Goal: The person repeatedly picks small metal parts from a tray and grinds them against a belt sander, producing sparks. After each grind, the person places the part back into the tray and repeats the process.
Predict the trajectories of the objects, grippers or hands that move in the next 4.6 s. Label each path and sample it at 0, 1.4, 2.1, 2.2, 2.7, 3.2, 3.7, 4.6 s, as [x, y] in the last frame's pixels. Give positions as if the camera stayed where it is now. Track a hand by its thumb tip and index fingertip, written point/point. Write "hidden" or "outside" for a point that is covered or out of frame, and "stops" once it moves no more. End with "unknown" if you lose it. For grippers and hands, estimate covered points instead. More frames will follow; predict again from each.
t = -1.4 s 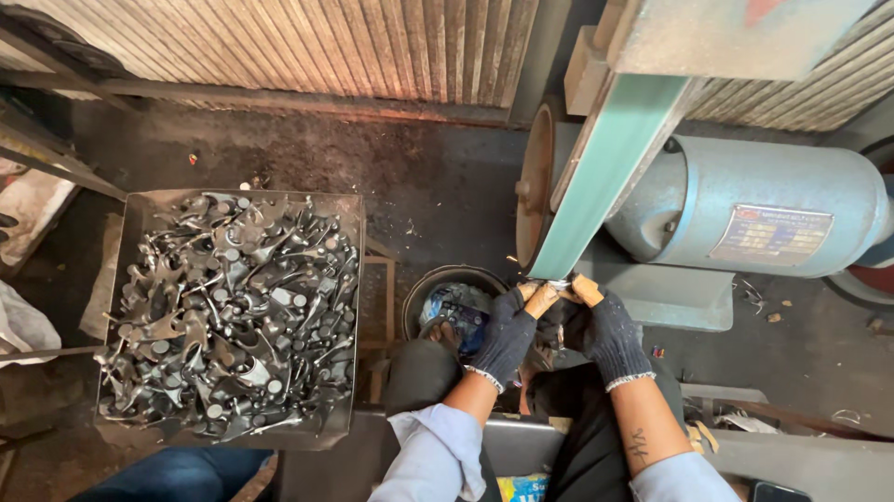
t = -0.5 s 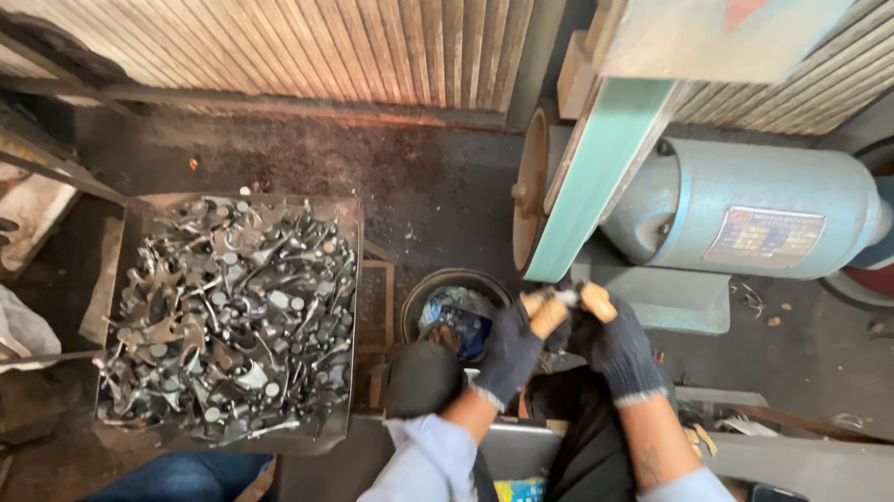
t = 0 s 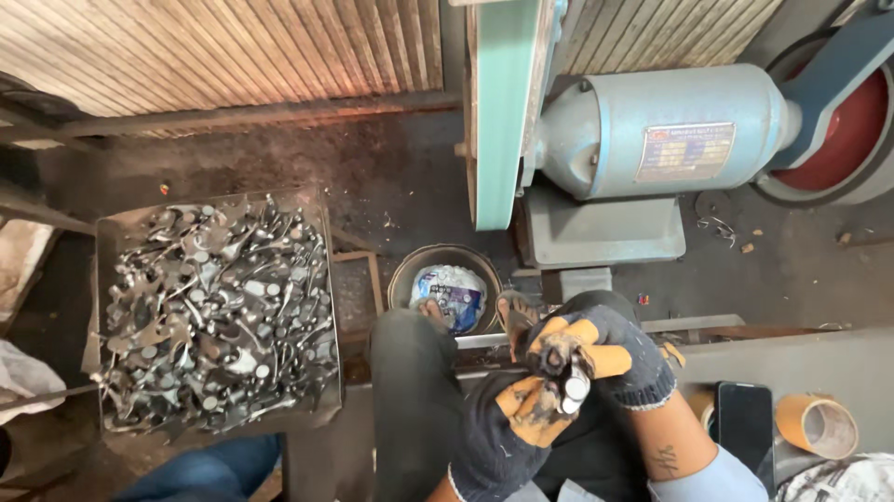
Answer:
small forked metal part: [570, 379] hidden [390, 410] [457, 378] [530, 295] [516, 241] [510, 235] [548, 309]
left hand: [569, 409]/[559, 391] outside [395, 420]/[382, 399] [446, 396]/[431, 365] [514, 312]/[518, 296] [512, 246]/[522, 247] [508, 233]/[516, 230] [538, 323]/[542, 307]
right hand: [572, 361]/[552, 362] [467, 411]/[463, 386] [471, 408]/[464, 378] [482, 383]/[471, 355] [544, 278]/[521, 270] [529, 215]/[508, 211] [519, 201]/[503, 207] [567, 297]/[555, 278]

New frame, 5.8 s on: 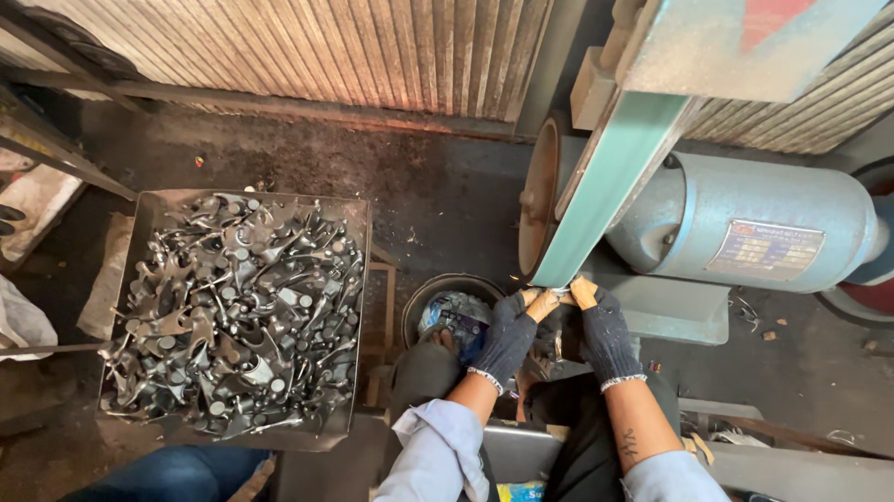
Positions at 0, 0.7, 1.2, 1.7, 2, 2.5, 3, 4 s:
small forked metal part: [559, 291] [596, 310] [634, 460] [572, 415] [568, 390] [556, 298] [554, 292] [592, 462]
left hand: [560, 291]/[567, 288] [586, 325]/[590, 319] [619, 491]/[621, 466] [587, 447]/[586, 431] [570, 418]/[567, 388] [546, 309]/[547, 305] [553, 296]/[557, 296] [580, 476]/[570, 446]
right hand: [570, 271]/[551, 271] [612, 277]/[592, 284] [631, 447]/[620, 442] [590, 407]/[565, 403] [588, 397]/[583, 379] [566, 295]/[568, 295] [561, 282]/[560, 294] [603, 462]/[604, 441]

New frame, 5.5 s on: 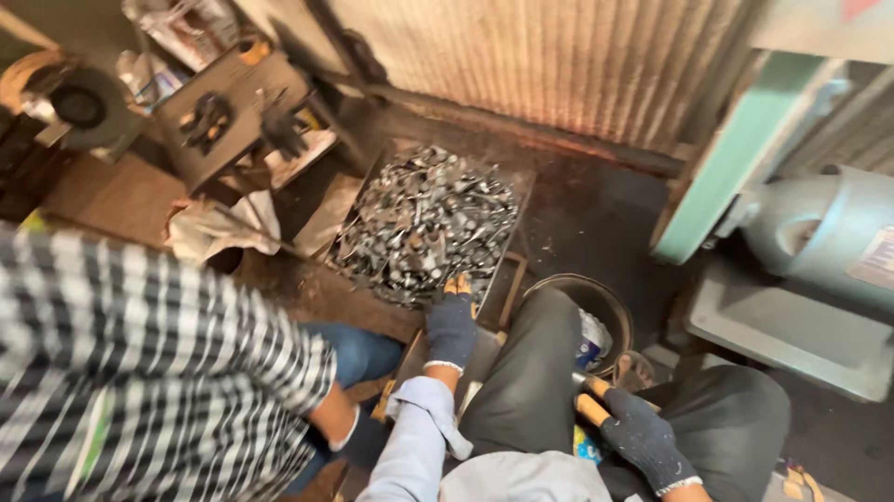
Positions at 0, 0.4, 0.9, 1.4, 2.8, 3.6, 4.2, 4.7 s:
small forked metal part: hidden [487, 294] [660, 351] [669, 278] [672, 277] hidden hidden hidden
small forked metal part: hidden hidden hidden hidden hidden hidden [632, 337] [666, 271]
left hand: [472, 292]/[462, 260] [496, 298]/[490, 291] [651, 355]/[652, 350] [672, 271]/[676, 275] [675, 274]/[673, 276] [485, 277]/[483, 276] [623, 334]/[614, 295] [660, 274]/[664, 279]
right hand: [585, 405]/[593, 389] [581, 393]/[588, 370] [674, 356]/[654, 344] [671, 273]/[660, 273] [679, 267]/[670, 272] [620, 357]/[623, 348] [643, 332]/[626, 326] [673, 276]/[667, 275]

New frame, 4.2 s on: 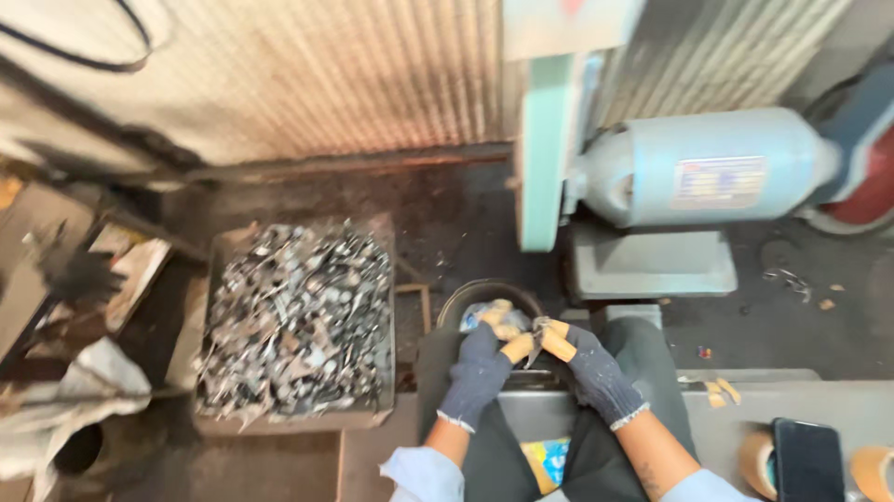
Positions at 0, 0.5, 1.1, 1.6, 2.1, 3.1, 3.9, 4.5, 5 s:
small forked metal part: [536, 339] [537, 261] [566, 281] [539, 263] [560, 265] hidden hidden hidden hidden
small forked metal part: hidden hidden hidden hidden hidden [544, 325] [541, 270] [547, 307] [548, 262]
left hand: [528, 340]/[505, 304] [533, 266]/[539, 268] [568, 289]/[564, 280] [540, 266]/[539, 262] [564, 270]/[557, 272] [526, 330]/[511, 313] [542, 263]/[545, 268] [554, 313]/[550, 312] [546, 256]/[547, 260]
right hand: [543, 330]/[527, 329] [544, 266]/[540, 264] [580, 281]/[575, 267] [548, 259]/[552, 254] [569, 271]/[568, 269] [546, 329]/[543, 318] [546, 267]/[540, 270] [561, 323]/[546, 299] [546, 256]/[543, 265]

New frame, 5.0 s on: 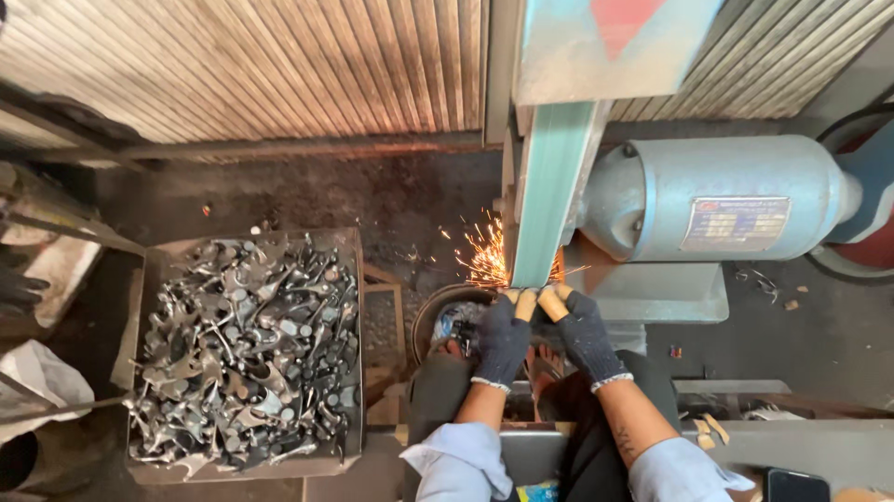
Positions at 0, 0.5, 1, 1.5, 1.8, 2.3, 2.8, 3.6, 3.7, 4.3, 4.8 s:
small forked metal part: hidden hidden [509, 369] [539, 315] [526, 291] [558, 314] [527, 287] hidden hidden hidden hidden
left hand: [536, 283]/[536, 284] [368, 319]/[362, 307] [513, 384]/[503, 330] [538, 323]/[536, 323] [530, 285]/[525, 287] [558, 327]/[554, 311] [524, 287]/[526, 280] [343, 310]/[335, 297] [350, 312]/[343, 305] [559, 472]/[556, 451] [557, 461]/[560, 443]
right hand: [538, 285]/[532, 291] [545, 343]/[547, 324] [520, 377]/[506, 375] [549, 323]/[543, 307] [533, 285]/[522, 289] [562, 328]/[565, 295] [527, 283]/[518, 290] [490, 388]/[494, 352] [484, 407]/[479, 366] [573, 461]/[552, 400] [576, 465]/[556, 416]

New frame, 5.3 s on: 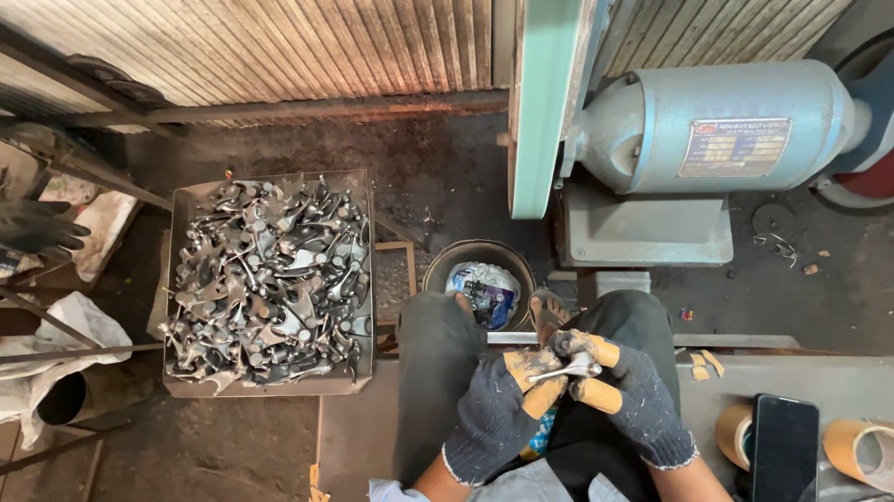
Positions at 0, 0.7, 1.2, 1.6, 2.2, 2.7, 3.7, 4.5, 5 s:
small forked metal part: [570, 368] [571, 404] [569, 415] [567, 420] [564, 407] [564, 421] [571, 406] [540, 228] [545, 268]
left hand: [558, 390]/[561, 375] [579, 426]/[562, 402] [552, 441]/[543, 421] [517, 420]/[528, 415] [536, 410]/[566, 398] [545, 449]/[594, 438] [562, 426]/[570, 408] [542, 223]/[544, 224] [544, 278]/[543, 278]
right hand: [572, 390]/[563, 347] [569, 398]/[548, 382] [574, 434]/[562, 393] [572, 440]/[559, 393] [560, 439]/[592, 383] [553, 457]/[559, 394] [580, 430]/[580, 371] [541, 220]/[534, 225] [554, 278]/[544, 264]

